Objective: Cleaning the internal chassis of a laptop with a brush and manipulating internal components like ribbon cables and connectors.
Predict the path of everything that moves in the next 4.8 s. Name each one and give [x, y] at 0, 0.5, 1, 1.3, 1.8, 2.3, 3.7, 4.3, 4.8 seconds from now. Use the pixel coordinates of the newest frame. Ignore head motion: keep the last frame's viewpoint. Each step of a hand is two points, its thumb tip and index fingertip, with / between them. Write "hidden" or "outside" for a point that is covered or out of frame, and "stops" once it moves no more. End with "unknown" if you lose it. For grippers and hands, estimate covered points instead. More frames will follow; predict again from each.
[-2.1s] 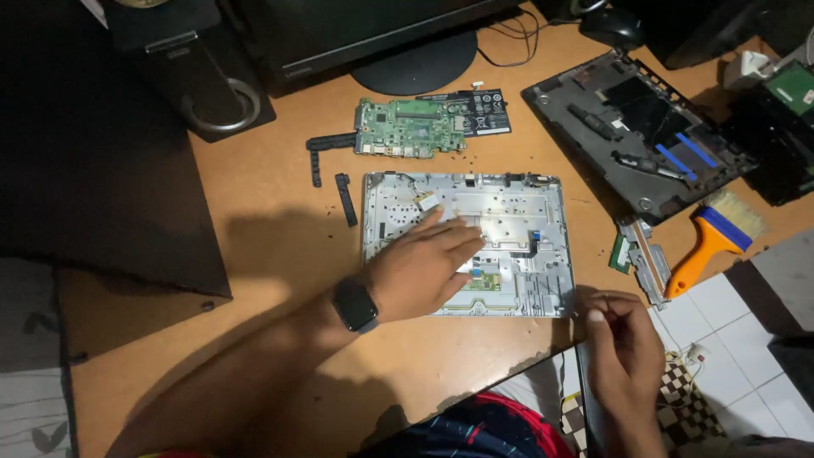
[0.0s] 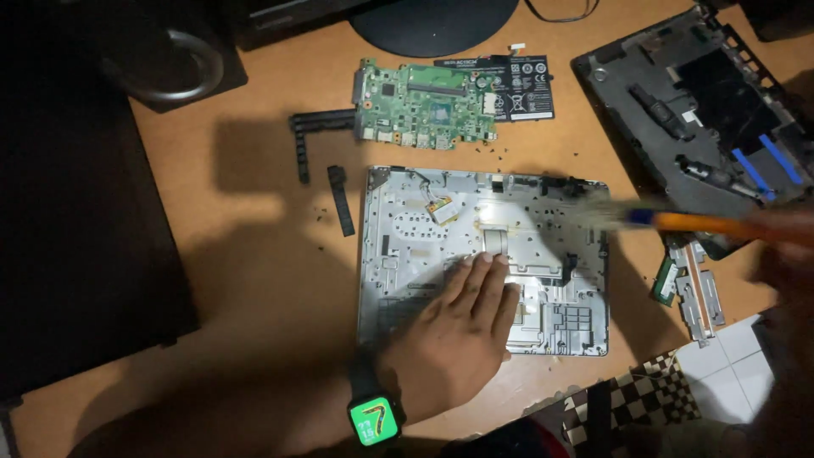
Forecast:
orange-handled paintbrush: hidden [597, 180] [553, 230] [580, 202] [642, 213] [648, 217] [615, 364] [783, 392] [700, 292]
left hand: [509, 343]/[516, 284] [513, 363]/[513, 286] [509, 358]/[513, 287] [510, 357]/[515, 286] [507, 360]/[517, 287] [506, 361]/[514, 287] [519, 362]/[523, 304] [517, 354]/[533, 314] [517, 376]/[532, 302]

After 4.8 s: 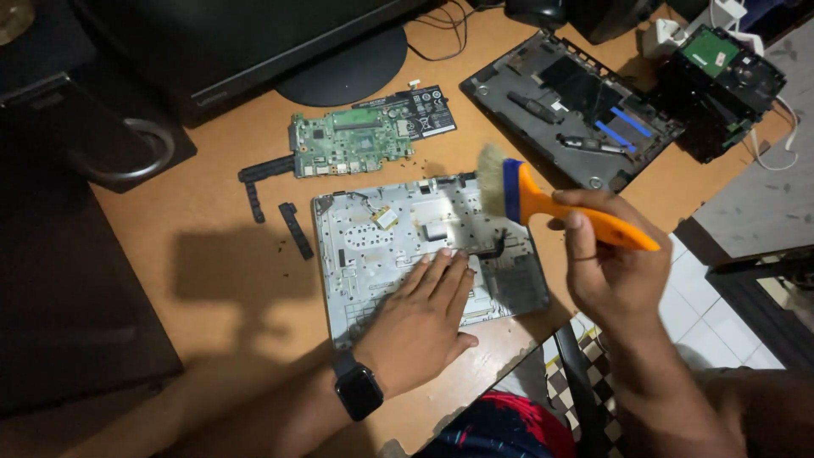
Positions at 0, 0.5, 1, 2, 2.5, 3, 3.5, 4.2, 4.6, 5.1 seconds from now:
orange-handled paintbrush: [547, 204] [580, 202] [554, 226] [616, 123] [608, 240] [596, 237] [592, 226] [506, 225] [456, 201] [363, 191]
left hand: [476, 341]/[471, 273] [471, 330]/[478, 275] [475, 328]/[480, 272] [485, 331]/[481, 270] [489, 237]/[492, 188] [478, 145]/[483, 164] [474, 224]/[469, 233] [423, 324]/[435, 284] [413, 347]/[398, 286] [413, 379]/[398, 304]
right hand: [569, 212]/[557, 204] [609, 208]/[601, 196] [577, 234]/[566, 220] [651, 132]/[640, 127] [620, 282]/[619, 260] [612, 281]/[609, 258] [615, 261]/[601, 242] [536, 252]/[510, 233] [474, 204]/[450, 199] [383, 185]/[378, 189]

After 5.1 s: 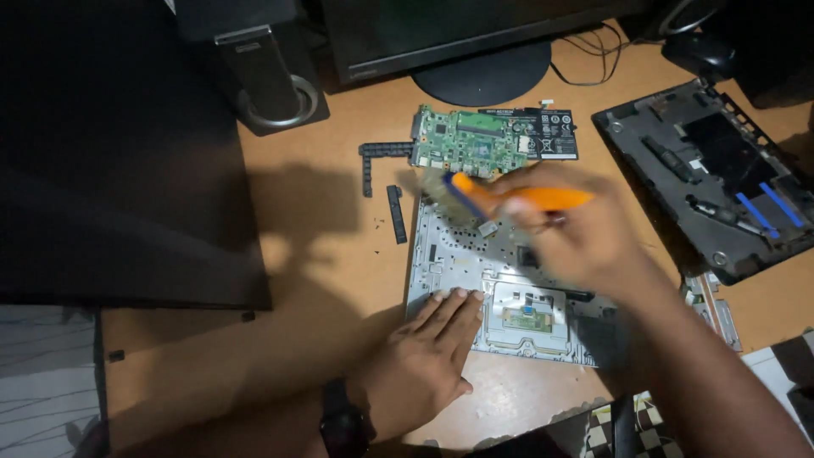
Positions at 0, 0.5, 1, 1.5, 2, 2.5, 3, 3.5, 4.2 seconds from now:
orange-handled paintbrush: [493, 200] [510, 258] [481, 275] [537, 329] [539, 329] [613, 363] [695, 347] [670, 373] [754, 392]
left hand: [469, 390]/[479, 314] [477, 403]/[477, 329] [494, 455]/[518, 388] [489, 420]/[503, 388] [461, 378]/[461, 378] [465, 372]/[490, 322] [461, 366]/[489, 325] [463, 358]/[492, 325] [471, 354]/[498, 330]
right hand: [521, 200]/[505, 201] [505, 251]/[506, 255] [505, 292]/[493, 279] [538, 338]/[527, 328] [569, 346]/[552, 330] [631, 368]/[613, 357] [719, 333]/[693, 334] [700, 376]/[679, 367] [773, 380]/[765, 383]

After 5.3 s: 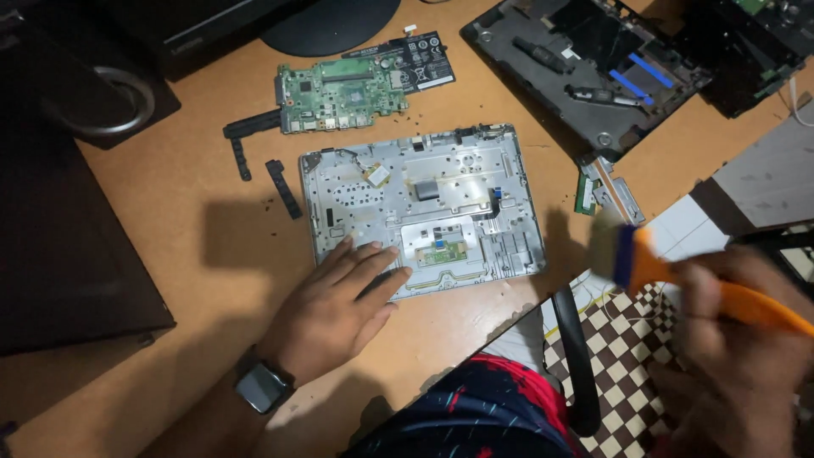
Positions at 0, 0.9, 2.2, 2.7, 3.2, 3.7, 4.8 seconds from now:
orange-handled paintbrush: [680, 274] [678, 160] [642, 162] stops
thin metal touchpad bracket: [438, 233] [438, 233] [430, 219] [446, 250] [449, 258] [441, 260] hidden
left hand: [395, 306]/[406, 272] [415, 285]/[408, 220] [414, 257]/[399, 226] [412, 256]/[407, 265] [435, 278]/[424, 259] [415, 264]/[414, 273] [417, 271]/[413, 281]
right hand: [697, 268]/[680, 281] [646, 206]/[670, 166] [466, 229]/[463, 213] [475, 245]/[468, 247] [477, 263]/[468, 260] [460, 251]/[451, 243] [443, 249]/[448, 245]

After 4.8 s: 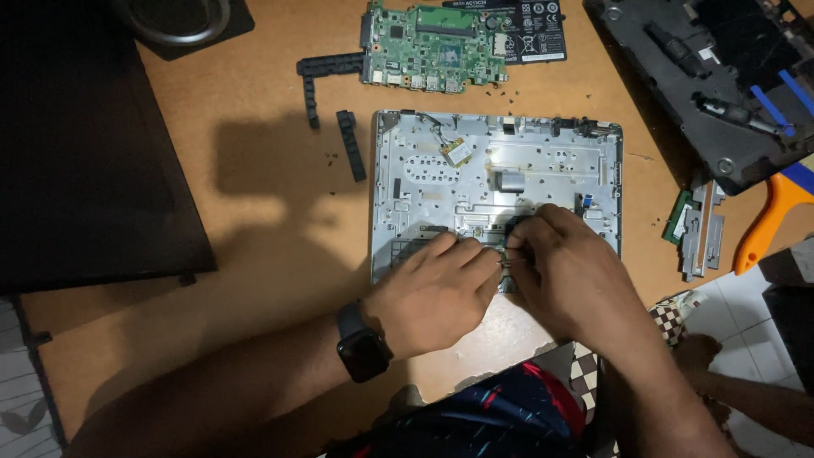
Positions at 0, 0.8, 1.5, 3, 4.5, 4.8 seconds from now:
small red screwdriver: hidden hidden hidden [573, 303] [588, 320] [584, 330]
thin metal touchpad bracket: hidden hidden [505, 256] [507, 257] [521, 232] [518, 225]
left hand: [486, 274]/[477, 283] [483, 272]/[487, 272] [477, 311]/[477, 294] [476, 376]/[504, 336] [483, 274]/[496, 250] [488, 270]/[500, 232]
right hand: [514, 253]/[519, 250] [525, 239]/[504, 211] [550, 249]/[543, 228] [548, 267]/[548, 253] [586, 310]/[586, 306] [578, 308]/[574, 307]

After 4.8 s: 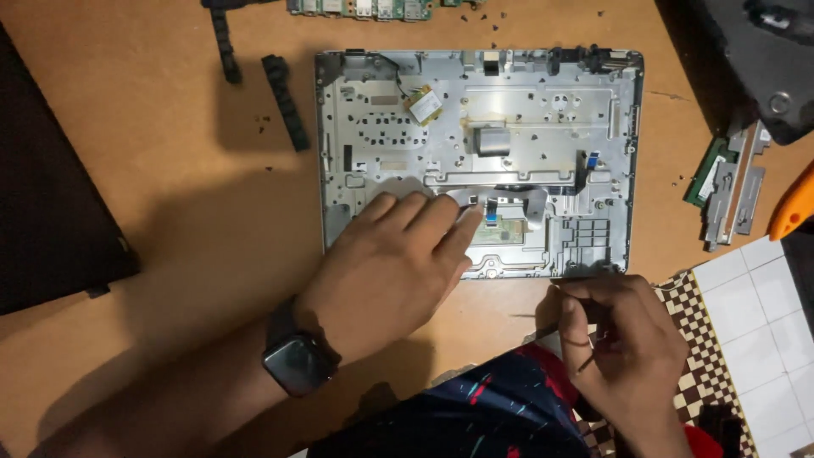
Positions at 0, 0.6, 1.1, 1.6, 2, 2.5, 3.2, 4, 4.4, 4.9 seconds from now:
small red screwdriver: [579, 323] [599, 315] [620, 332] [569, 314] [561, 309] [536, 297] [508, 289] [531, 291] [529, 307] [657, 313]
left hand: [463, 255]/[476, 210] [475, 295]/[500, 258] [468, 313]/[476, 284] [452, 314]/[469, 279] [449, 300]/[459, 284] [458, 287]/[463, 291] [500, 276]/[513, 277] [501, 286]/[476, 276] [494, 281]/[484, 276] [343, 272]/[317, 297]
right hand: [573, 297]/[569, 294] [594, 331]/[603, 301] [607, 334]/[621, 317] [572, 321]/[579, 307] [569, 317]/[574, 302] [510, 311]/[538, 295] [532, 309]/[525, 276] [536, 295]/[534, 277] [562, 317]/[537, 303] [662, 324]/[688, 303]

